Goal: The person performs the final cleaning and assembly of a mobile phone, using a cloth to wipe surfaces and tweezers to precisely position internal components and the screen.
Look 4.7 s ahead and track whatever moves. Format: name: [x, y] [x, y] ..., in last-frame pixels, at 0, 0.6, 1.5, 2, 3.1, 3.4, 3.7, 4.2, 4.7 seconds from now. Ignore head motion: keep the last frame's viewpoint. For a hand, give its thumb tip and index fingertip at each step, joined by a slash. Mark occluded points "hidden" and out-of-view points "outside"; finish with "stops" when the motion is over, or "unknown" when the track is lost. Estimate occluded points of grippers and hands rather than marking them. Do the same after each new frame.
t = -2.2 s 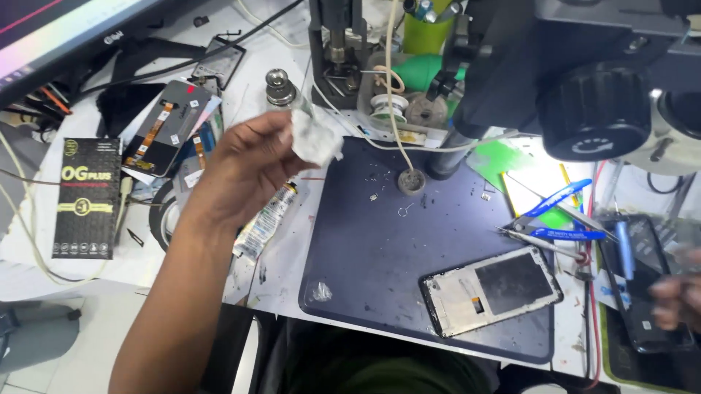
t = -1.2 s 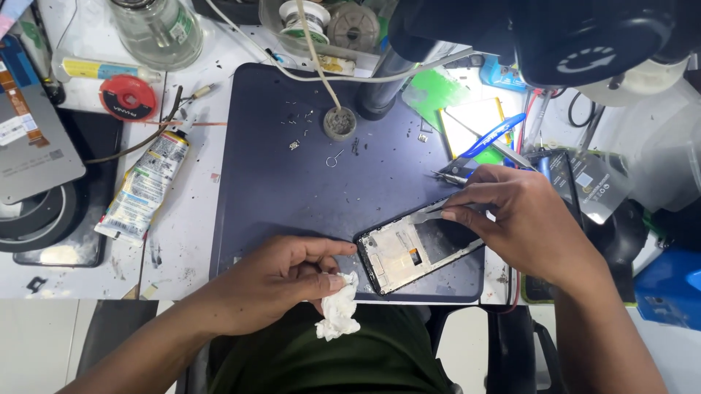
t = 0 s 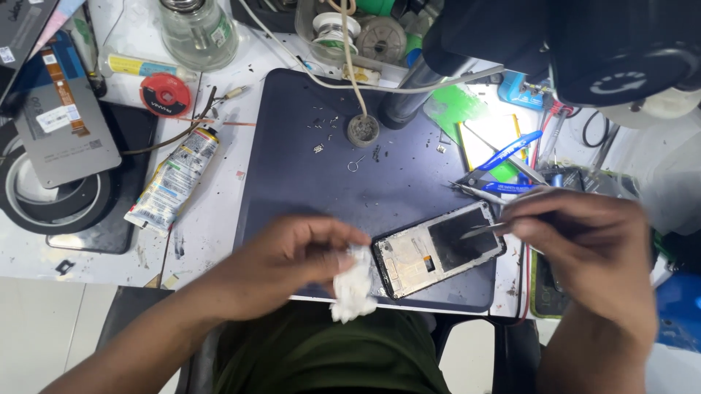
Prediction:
crumpled white tissue: [353, 287] [408, 203] [405, 222] [378, 219] [360, 312] [360, 312] [360, 311] [355, 268] [420, 202]
flat metal pry tool: [495, 228] [451, 201] [444, 214] [495, 214] [471, 215] [443, 228] [418, 233] [515, 225] [447, 207]
left hand: [351, 262]/[373, 246] [387, 194]/[401, 176] [396, 215]/[407, 194] [375, 222]/[377, 192] [367, 303]/[376, 258] [368, 306]/[375, 257] [366, 308]/[376, 258] [353, 264]/[372, 222] [405, 204]/[420, 167]
right hand: [511, 229]/[507, 216] [457, 209]/[459, 190] [465, 221]/[458, 214] [506, 219]/[509, 210] [475, 216]/[462, 211] [449, 231]/[433, 221] [428, 232]/[411, 231] [533, 228]/[543, 212] [455, 213]/[452, 209]

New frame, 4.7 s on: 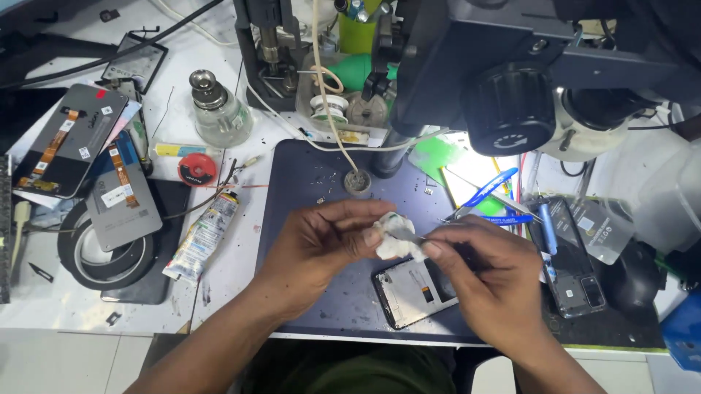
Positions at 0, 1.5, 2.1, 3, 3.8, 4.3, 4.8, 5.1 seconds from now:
crumpled white tissue: [395, 238] [348, 351] [355, 351] [397, 238] [358, 327] [353, 337] [337, 328] [349, 318]
flat metal pry tool: [418, 240] [456, 259] [413, 266] [446, 265] [414, 282] [452, 273] [405, 286] [442, 251]
phone body with exposed silver frame: [429, 288] [429, 288] [429, 288] [429, 288] [429, 288] [429, 288] [400, 294] [396, 294]
left hand: [382, 240]/[394, 209] [354, 341]/[370, 304] [358, 343]/[377, 296] [384, 250]/[393, 223] [362, 321]/[369, 297] [358, 324]/[365, 306] [338, 313]/[343, 291] [350, 297]/[362, 265]
right hand: [425, 244]/[423, 241] [463, 263]/[456, 253] [414, 270]/[406, 259] [440, 266]/[446, 256] [437, 279]/[419, 281] [444, 333]/[418, 240] [373, 288]/[432, 211] [450, 266]/[447, 253]

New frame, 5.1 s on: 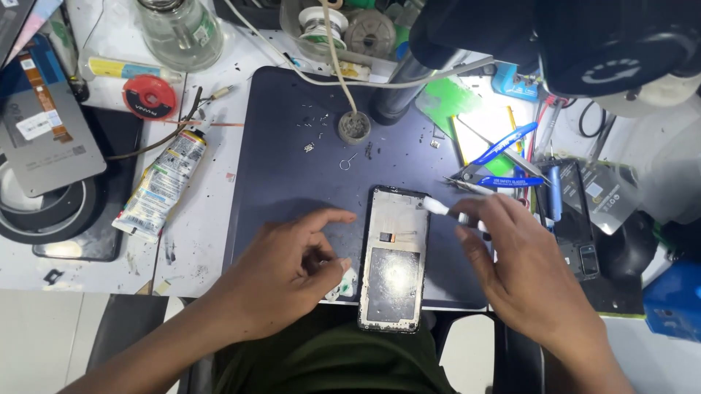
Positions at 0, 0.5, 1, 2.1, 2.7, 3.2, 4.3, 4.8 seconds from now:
crumpled white tissue: [342, 285] hidden hidden [391, 191] [372, 191] [396, 296] [385, 210] [382, 217]
flat metal pry tool: [452, 213] [438, 207] [413, 196] [426, 200] [457, 194] [424, 204] [463, 225] [436, 226]
left hand: [344, 263]/[358, 226] [392, 278]/[405, 216] [396, 285]/[407, 219] [376, 191]/[395, 170] [358, 187]/[384, 181] [356, 300]/[387, 302] [368, 205]/[390, 200] [372, 214]/[394, 206]
right hand: [462, 232]/[457, 216] [453, 218]/[440, 206] [427, 202]/[416, 195] [433, 208]/[426, 199] [461, 208]/[468, 193] [435, 210]/[428, 205] [470, 233]/[468, 226] [447, 235]/[446, 225]

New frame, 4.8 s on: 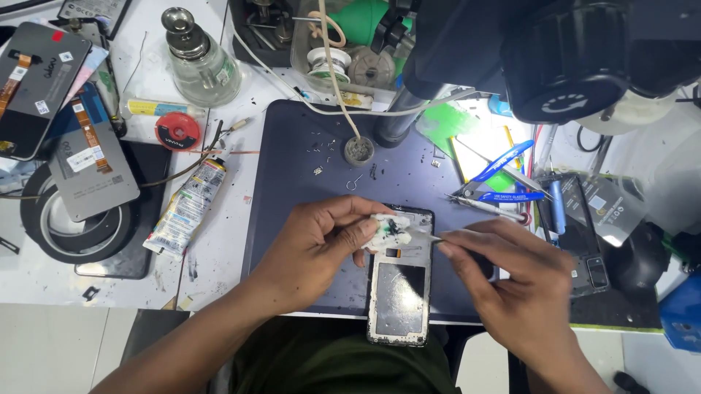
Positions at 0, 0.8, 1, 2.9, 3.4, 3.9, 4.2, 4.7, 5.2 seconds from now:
crumpled white tissue: [388, 232] [334, 174] [257, 144] [238, 128] stops
flat metal pry tool: [435, 239] [477, 216] [539, 189] hidden hidden hidden hidden hidden hidden
replacement phone screen with orange flex cable: [35, 90] [35, 90] [35, 90] [35, 90] [35, 90] [56, 64] outside [340, 190] [372, 170]
left hand: [376, 228]/[396, 221] [319, 173]/[330, 158] [253, 148]/[254, 135] unknown
right hand: [445, 247]/[444, 237] [490, 224]/[496, 210] [541, 206]/[541, 191] unknown

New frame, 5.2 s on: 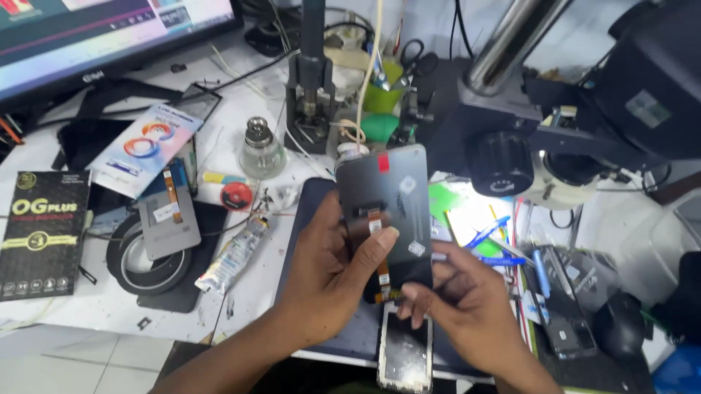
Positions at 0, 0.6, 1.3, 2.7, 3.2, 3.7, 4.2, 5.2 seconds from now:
replacement phone screen with orange flex cable: [387, 224] [441, 289] [405, 270] [465, 251] [463, 253] [456, 247] [465, 250] [463, 253]
left hand: [390, 234]/[384, 204] [434, 304]/[436, 254] [400, 254]/[399, 211] [426, 289]/[449, 280] [418, 292]/[439, 274] [422, 285]/[438, 276] [424, 292]/[417, 309] [429, 296]/[439, 260]
right hand: [407, 291]/[413, 245] [465, 267]/[475, 251] [521, 251]/[517, 238] [433, 296]/[438, 287] [431, 296]/[437, 289] [437, 291]/[443, 285] [433, 294]/[443, 294] [440, 303]/[442, 290]

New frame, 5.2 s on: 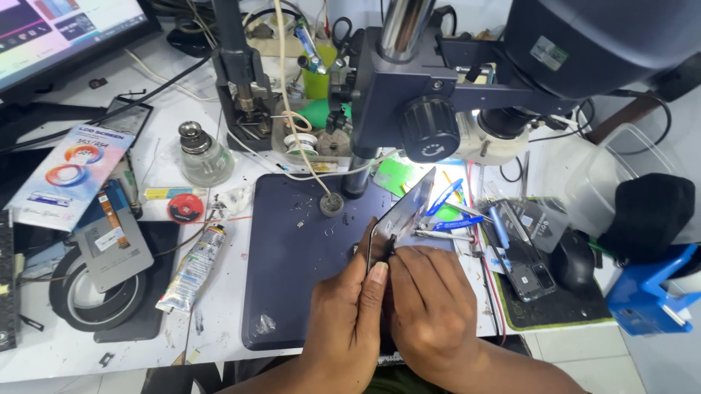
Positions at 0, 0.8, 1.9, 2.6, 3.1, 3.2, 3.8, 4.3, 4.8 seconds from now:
phone body with exposed silver frame: [386, 315] [386, 315] [386, 315] [386, 315] [386, 315] [386, 315] [386, 315] [386, 315] [381, 299]
replacement phone screen with orange flex cable: [403, 219] [424, 228] [418, 233] [438, 226] [399, 258] [396, 264] [470, 296] [464, 259] [475, 263]
left hand: [380, 267]/[388, 231] [390, 271]/[377, 302] [378, 263]/[396, 263] [383, 261]/[377, 288] [366, 253]/[387, 219] [359, 253]/[372, 259] [431, 255]/[442, 273] [350, 292]/[341, 284] [446, 382]/[374, 264]
right hand: [390, 272]/[394, 259] [433, 254]/[422, 263] [414, 266]/[418, 258] [496, 224]/[487, 220] [566, 208]/[562, 203] [590, 204]/[587, 202] [520, 320]/[443, 288] [506, 267]/[451, 252] [508, 281]/[456, 249]

